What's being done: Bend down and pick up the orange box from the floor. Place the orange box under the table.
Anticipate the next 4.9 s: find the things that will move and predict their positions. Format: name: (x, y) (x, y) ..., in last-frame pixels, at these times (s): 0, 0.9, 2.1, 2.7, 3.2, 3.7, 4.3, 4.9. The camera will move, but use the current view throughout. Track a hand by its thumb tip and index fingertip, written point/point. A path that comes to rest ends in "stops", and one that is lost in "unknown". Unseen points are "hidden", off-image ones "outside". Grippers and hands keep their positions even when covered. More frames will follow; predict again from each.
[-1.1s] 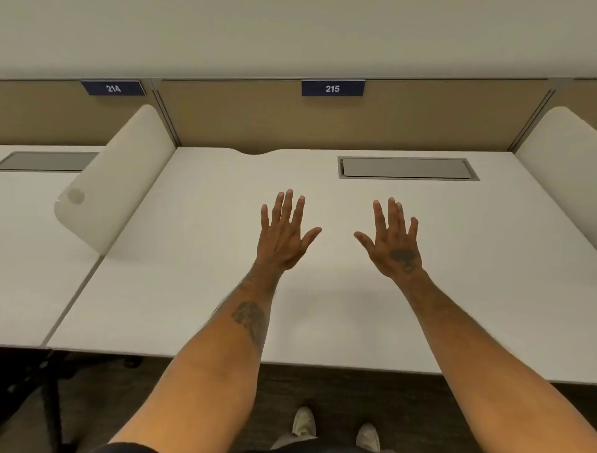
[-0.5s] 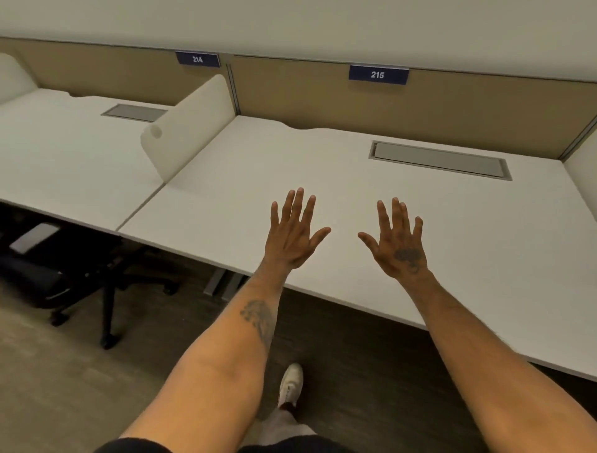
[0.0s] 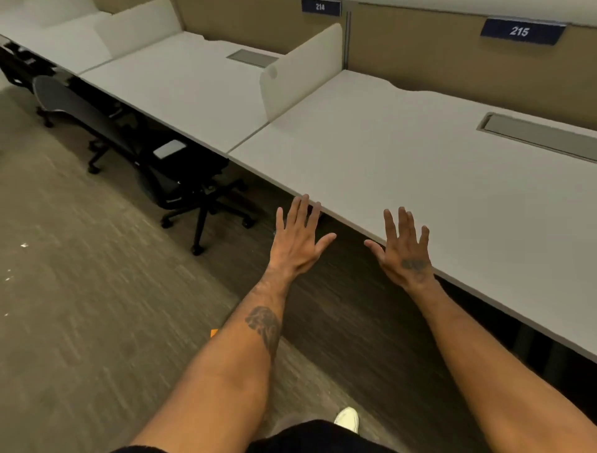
orange box: (215, 333) (215, 333) (215, 333) (203, 375) (193, 328) (219, 269) (247, 233) (277, 248)
left hand: (331, 236)/(316, 201) (133, 367)/(126, 333) (214, 389)/(201, 379) (216, 393)/(203, 382) (204, 344)/(193, 330) (224, 291)/(217, 274) (248, 262)/(248, 250) (276, 263)/(276, 249)
right hand: (369, 243)/(390, 213) (173, 365)/(204, 329) (240, 385)/(253, 366) (239, 388)/(258, 374) (235, 344)/(249, 331) (253, 299)/(268, 290) (274, 275)/(289, 269) (295, 275)/(308, 270)

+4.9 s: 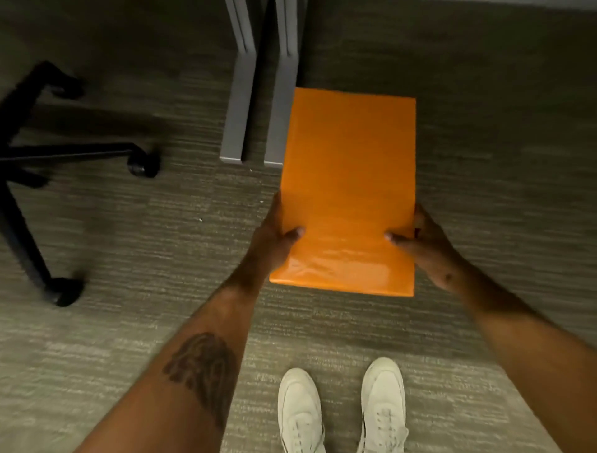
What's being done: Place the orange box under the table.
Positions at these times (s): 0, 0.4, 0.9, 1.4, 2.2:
orange box: (349, 190) (346, 165) (347, 160) (348, 103) (340, 101)
left hand: (301, 228)/(275, 191) (306, 196)/(286, 166) (311, 216)/(293, 198) (306, 160)/(297, 143) (309, 162)/(287, 135)
right hand: (382, 234)/(396, 200) (378, 202)/(393, 173) (368, 224)/(380, 212) (375, 161)/(385, 154) (352, 163)/(377, 134)

